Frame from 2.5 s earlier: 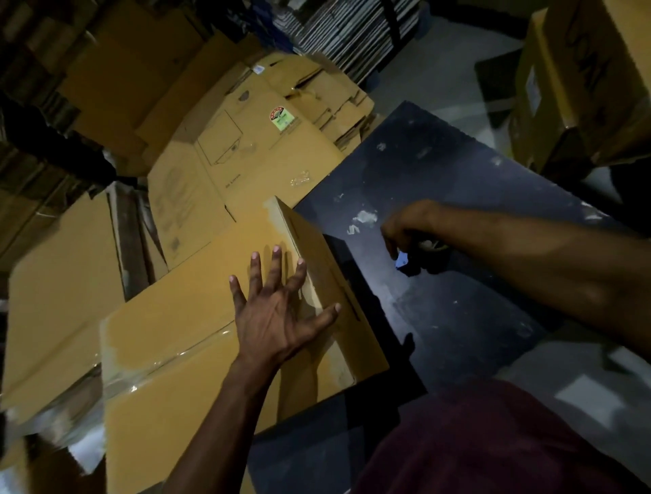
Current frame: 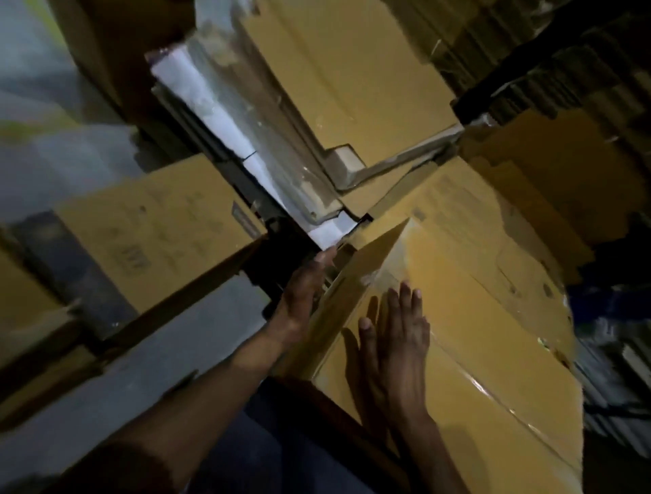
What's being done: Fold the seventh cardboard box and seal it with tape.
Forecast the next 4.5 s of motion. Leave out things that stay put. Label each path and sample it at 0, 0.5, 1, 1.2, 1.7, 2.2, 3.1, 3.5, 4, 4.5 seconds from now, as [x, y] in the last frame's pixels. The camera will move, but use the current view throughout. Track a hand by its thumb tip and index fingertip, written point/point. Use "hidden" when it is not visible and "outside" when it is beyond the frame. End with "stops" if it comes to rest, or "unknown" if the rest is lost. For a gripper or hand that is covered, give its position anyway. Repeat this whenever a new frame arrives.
taped brown cardboard box: hidden hidden [465, 381] [474, 393] [472, 391] [468, 407] [494, 416] [492, 424] stops

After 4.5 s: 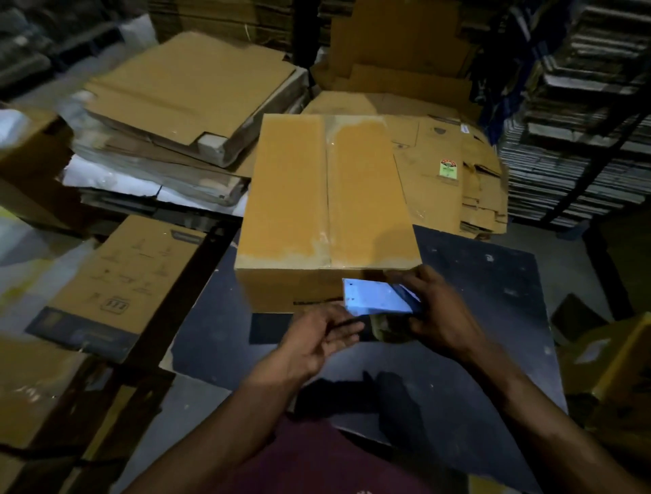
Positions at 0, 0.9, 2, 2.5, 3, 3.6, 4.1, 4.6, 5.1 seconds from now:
taped brown cardboard box: [328, 209] [328, 209] [319, 201] [318, 197] [321, 204] [324, 204] [323, 204] [317, 204] [310, 201]
blue tape dispenser with roll: [387, 308] [281, 258] [269, 259] [265, 258] [323, 260] [373, 259] [380, 250] [382, 264] [373, 264]
left hand: [343, 316]/[351, 312] [218, 263]/[213, 273] [238, 270]/[233, 290] [235, 287]/[249, 253] [245, 292]/[254, 258] [286, 295]/[292, 259] [289, 298]/[292, 256] [275, 286]/[278, 255] [326, 306]/[329, 261]
right hand: [390, 321]/[385, 274] [290, 265]/[265, 231] [279, 259]/[250, 236] [262, 259]/[273, 246] [307, 261]/[330, 255] [361, 260]/[382, 257] [365, 251]/[381, 249] [370, 262]/[380, 260] [393, 262]/[367, 250]

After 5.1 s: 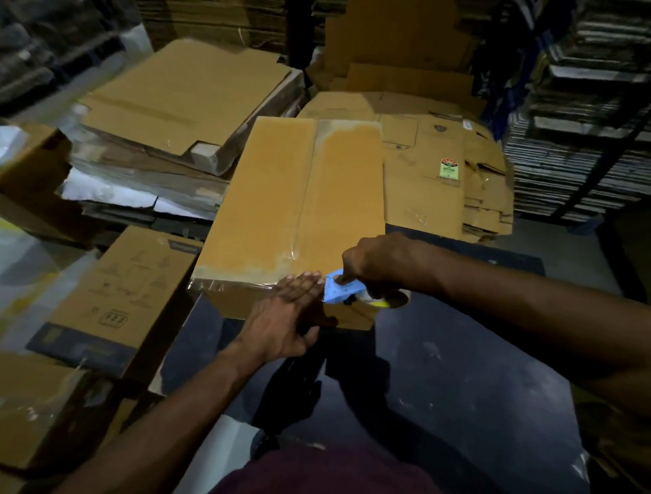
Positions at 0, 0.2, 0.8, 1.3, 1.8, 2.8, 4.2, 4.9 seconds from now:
taped brown cardboard box: [298, 216] [297, 216] [309, 217] [319, 219] [346, 217] [348, 219] [340, 220] [252, 210]
blue tape dispenser with roll: [358, 290] [416, 297] [425, 291] [439, 309] [455, 352] [454, 345] stops
left hand: [315, 329]/[318, 280] [315, 328]/[317, 281] [379, 330]/[369, 282] [380, 328]/[371, 285] [392, 319]/[389, 282] [399, 275]/[397, 249] [381, 264]/[374, 244] [176, 249]/[180, 245]
right hand: [382, 285]/[354, 271] [394, 287]/[422, 286] [418, 282]/[426, 280] [450, 306]/[432, 292] [460, 346]/[455, 341] [392, 267]/[395, 246] [409, 259]/[406, 249] [187, 237]/[199, 222]

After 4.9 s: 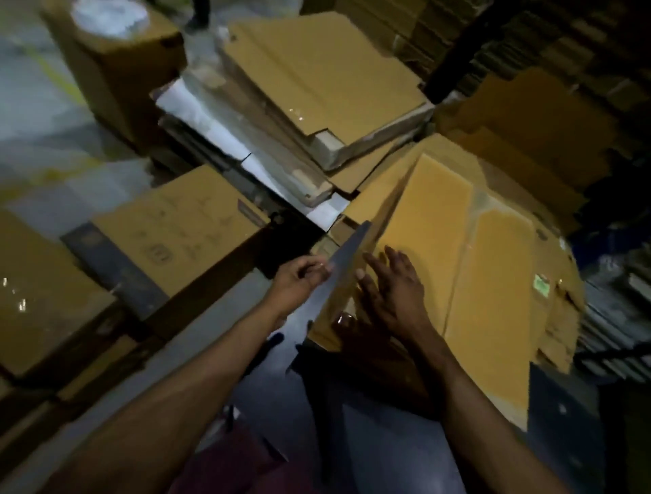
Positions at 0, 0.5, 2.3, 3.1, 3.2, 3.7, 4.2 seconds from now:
taped brown cardboard box: [448, 285] [423, 268] [410, 259] [446, 276] [464, 285] [499, 332] [501, 339]
left hand: [331, 270]/[329, 263] [327, 319]/[330, 300] [335, 319]/[331, 294] [344, 288]/[358, 284] [392, 321]/[404, 318] [511, 440]/[523, 407] [530, 461]/[525, 416]
right hand: [362, 272]/[364, 253] [350, 281]/[358, 256] [349, 269]/[354, 255] [494, 383]/[494, 373] [488, 446]/[488, 436] [482, 454]/[504, 452] [471, 429]/[531, 440]

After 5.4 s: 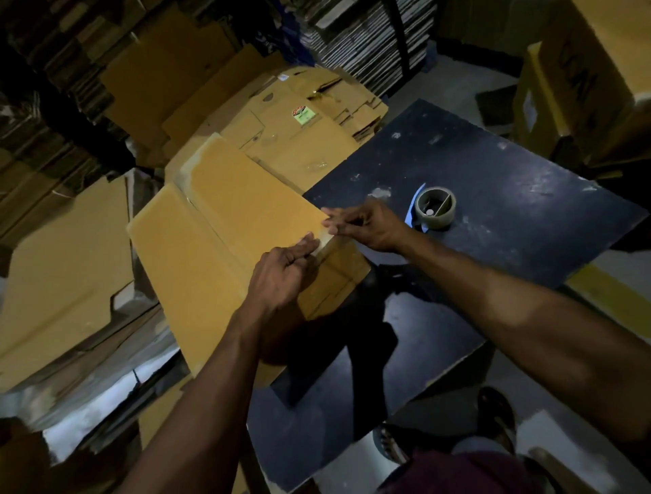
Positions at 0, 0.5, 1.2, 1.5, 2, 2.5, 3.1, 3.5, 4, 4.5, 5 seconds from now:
taped brown cardboard box: [239, 255] [243, 252] [233, 259] [228, 273] [230, 282] [235, 280] [228, 277] [225, 280] [217, 286] [214, 277] [210, 273]
left hand: [301, 260]/[320, 241] [309, 281]/[320, 244] [201, 347]/[204, 319] [216, 394]/[206, 350] [204, 405]/[204, 356] [210, 398]/[201, 353] [211, 393]/[203, 353] [214, 375]/[202, 350] [213, 387]/[205, 358] [217, 377]/[208, 356] [242, 345]/[253, 324]
right hand: [327, 230]/[325, 225] [344, 247]/[327, 218] [299, 277]/[292, 238] [300, 285]/[294, 243] [257, 322]/[257, 271] [219, 365]/[215, 313] [234, 373]/[220, 324] [245, 372]/[220, 325] [223, 375]/[218, 327] [282, 301]/[278, 267] [299, 294]/[278, 273]

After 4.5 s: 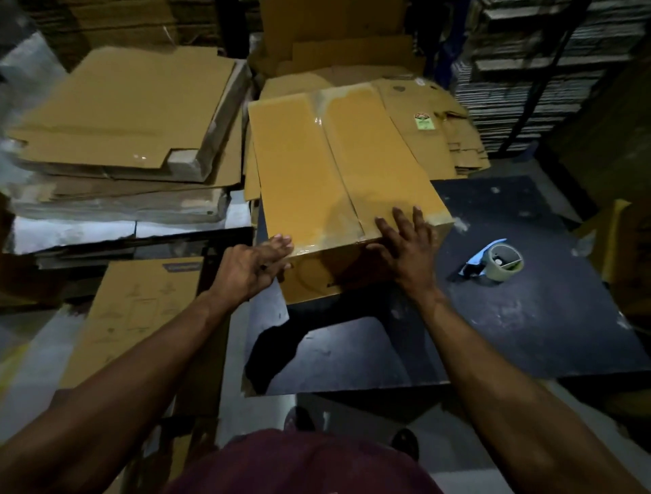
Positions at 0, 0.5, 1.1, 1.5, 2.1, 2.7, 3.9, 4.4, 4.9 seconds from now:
taped brown cardboard box: [346, 188] [344, 184] [345, 184] [308, 206] [304, 210] [281, 195] [322, 192] [326, 188] [326, 188]
blue tape dispenser with roll: [495, 262] [495, 262] [495, 262] [495, 262] [495, 262] [495, 262] [495, 262] [491, 274] [456, 267]
left hand: [286, 265]/[290, 245] [333, 253]/[343, 245] [346, 249]/[345, 228] [288, 227]/[269, 228] [341, 267]/[343, 247] [254, 245]/[242, 227] [402, 251]/[383, 220] [442, 252]/[430, 236] [416, 273]/[441, 283]
right hand: [372, 244]/[382, 218] [381, 250]/[380, 222] [411, 232]/[416, 208] [335, 273]/[349, 280] [385, 242]/[371, 214] [377, 261]/[368, 219] [475, 239]/[462, 221] [493, 260]/[484, 262] [470, 261]/[457, 243]

